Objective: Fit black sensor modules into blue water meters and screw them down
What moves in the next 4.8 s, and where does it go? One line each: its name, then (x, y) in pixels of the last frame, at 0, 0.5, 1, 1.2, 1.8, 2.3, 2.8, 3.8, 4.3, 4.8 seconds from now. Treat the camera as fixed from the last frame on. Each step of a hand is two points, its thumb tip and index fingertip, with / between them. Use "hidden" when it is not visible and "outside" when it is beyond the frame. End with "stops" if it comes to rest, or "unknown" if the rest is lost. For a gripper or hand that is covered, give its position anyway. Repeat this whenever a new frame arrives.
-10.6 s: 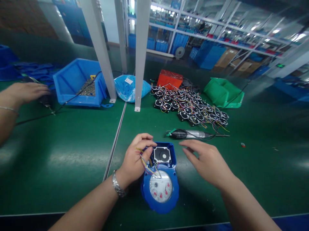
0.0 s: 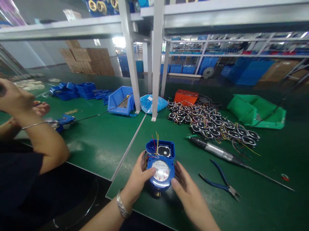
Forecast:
blue water meter: (160, 167) (163, 169) (166, 179) (166, 179) (171, 178) (176, 167) (181, 170) (189, 173) (190, 175) (184, 173)
left hand: (156, 167)/(149, 150) (162, 168)/(152, 149) (165, 184)/(148, 159) (165, 183)/(148, 158) (160, 165)/(164, 160) (176, 163)/(170, 148) (177, 172)/(166, 145) (178, 187)/(163, 149) (179, 192)/(163, 151) (178, 185)/(164, 150)
right hand: (174, 176)/(176, 162) (168, 173)/(174, 159) (171, 179)/(178, 164) (171, 180)/(178, 165) (179, 178)/(182, 165) (181, 178)/(192, 161) (189, 179)/(196, 164) (204, 201)/(198, 184) (201, 202)/(192, 178) (189, 196)/(188, 173)

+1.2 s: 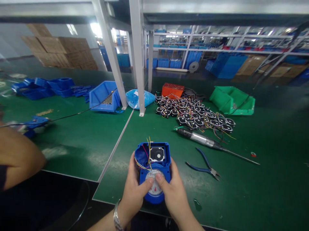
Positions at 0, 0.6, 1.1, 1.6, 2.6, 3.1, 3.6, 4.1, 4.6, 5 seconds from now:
blue water meter: (154, 171) (159, 169) (163, 158) (168, 160) (175, 162) (176, 163) (170, 163) (168, 165) stops
left hand: (152, 175)/(136, 153) (147, 158)/(151, 152) (163, 154)/(158, 140) (164, 163)/(153, 138) (164, 177)/(150, 142) (166, 181)/(150, 145) (164, 174)/(151, 143) (166, 168)/(155, 142) (165, 168)/(158, 143) (166, 167)/(158, 143)
right hand: (158, 171)/(166, 156) (165, 168)/(169, 156) (167, 167)/(178, 150) (175, 167)/(182, 153) (189, 185)/(184, 171) (186, 187)/(179, 166) (174, 183)/(175, 162) (176, 179)/(173, 158) (175, 182)/(173, 158) (175, 182)/(174, 158)

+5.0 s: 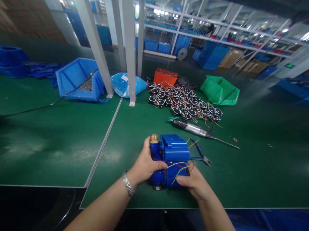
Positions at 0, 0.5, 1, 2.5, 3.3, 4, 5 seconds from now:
blue water meter: (170, 161) (173, 161) (169, 160) (169, 161) (176, 163) (173, 164) (168, 165)
left hand: (169, 165)/(155, 136) (171, 168)/(155, 137) (155, 145)/(154, 138) (156, 147)/(155, 137) (160, 152)/(161, 140) (161, 155)/(162, 142) (153, 146)/(156, 138)
right hand: (178, 178)/(172, 151) (179, 180)/(174, 158) (175, 179)/(172, 150) (167, 175)/(172, 150) (179, 187)/(178, 150) (187, 188)/(173, 160) (185, 181)/(176, 148)

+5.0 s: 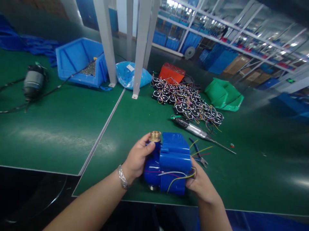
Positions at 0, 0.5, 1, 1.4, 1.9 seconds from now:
blue water meter: (169, 162) (165, 163) (216, 174) (250, 181) (246, 165)
left hand: (157, 142)/(159, 134) (156, 140)/(157, 140) (163, 142)/(161, 137) (166, 145)/(162, 140) (168, 147)/(163, 142)
right hand: (186, 180)/(177, 147) (181, 170)/(171, 153) unknown

